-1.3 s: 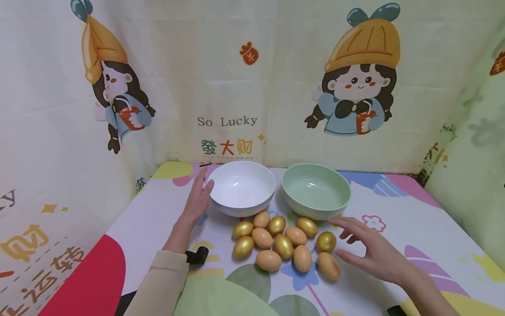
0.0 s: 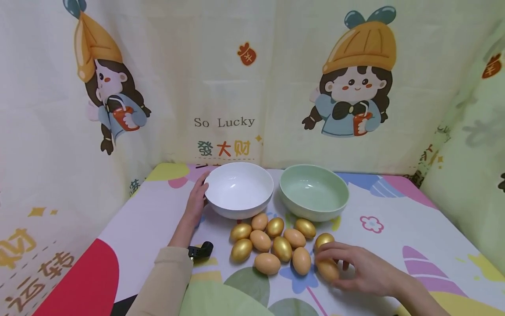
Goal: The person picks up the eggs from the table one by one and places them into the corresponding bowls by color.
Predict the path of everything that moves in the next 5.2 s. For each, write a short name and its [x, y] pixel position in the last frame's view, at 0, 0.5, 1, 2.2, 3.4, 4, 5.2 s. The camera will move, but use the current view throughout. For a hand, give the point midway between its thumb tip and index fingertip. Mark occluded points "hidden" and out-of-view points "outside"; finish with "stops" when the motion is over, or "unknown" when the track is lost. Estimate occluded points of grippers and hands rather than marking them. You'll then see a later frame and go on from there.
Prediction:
brown egg: [327, 269] [328, 269] [317, 242] [278, 193] [247, 191] [245, 197] [239, 197]
right hand: [325, 276] [326, 276] [315, 248] [273, 195] [242, 192] [241, 200] [239, 201]

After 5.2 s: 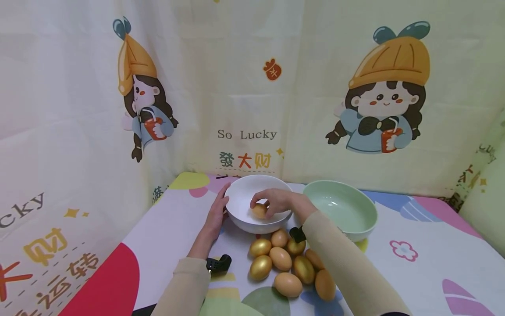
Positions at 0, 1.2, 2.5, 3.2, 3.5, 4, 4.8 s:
brown egg: [288, 284] [288, 284] [288, 284] [287, 283] [288, 285] [287, 287] [284, 261]
right hand: [259, 215] [271, 198] [281, 264] [281, 291] [283, 295] [282, 296] [281, 270]

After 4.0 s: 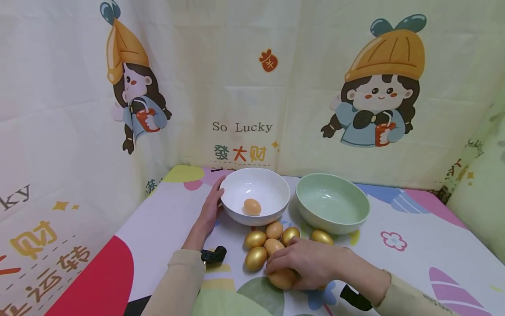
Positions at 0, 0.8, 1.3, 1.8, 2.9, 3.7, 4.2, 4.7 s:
brown egg: [282, 277] [279, 253] [276, 217] [264, 199] [260, 195] [260, 202] stops
right hand: [277, 286] [277, 261] [272, 223] [261, 203] [259, 198] [259, 206] [258, 200] [264, 191]

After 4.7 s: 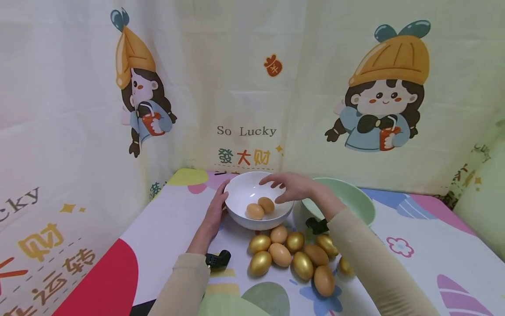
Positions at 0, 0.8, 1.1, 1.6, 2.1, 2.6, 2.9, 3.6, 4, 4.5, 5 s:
brown egg: [280, 255] [280, 255] [280, 255] [280, 255] [279, 254] [281, 255] [281, 255] [280, 246] [281, 216] [275, 195] [273, 196]
right hand: [268, 195] [270, 211] [273, 222] [278, 247] [274, 260] [278, 262] [277, 262] [279, 252] [278, 222] [273, 198] [272, 199]

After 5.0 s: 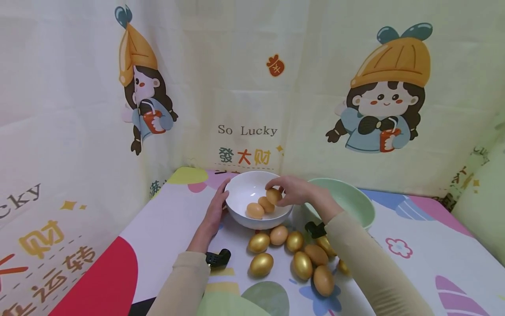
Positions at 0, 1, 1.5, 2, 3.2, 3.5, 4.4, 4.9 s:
brown egg: [274, 196] [267, 207] stops
right hand: [272, 199] [266, 209] [267, 205] [272, 202] [307, 245] [315, 259] [319, 288] [319, 293]

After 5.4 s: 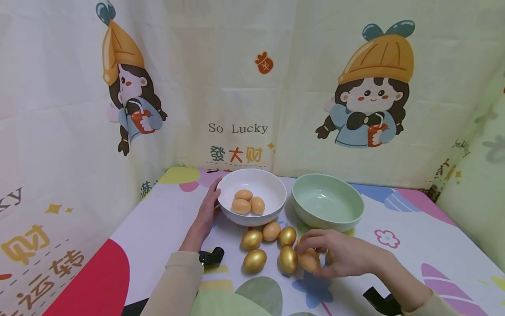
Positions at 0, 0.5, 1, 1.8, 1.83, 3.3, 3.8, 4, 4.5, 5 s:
brown egg: [309, 260] [293, 226] [273, 202] [253, 197] [253, 197] [252, 207] stops
right hand: [307, 269] [290, 233] [271, 206] [251, 199] [250, 199] [250, 211] [251, 204] [254, 199] [262, 197] [272, 208]

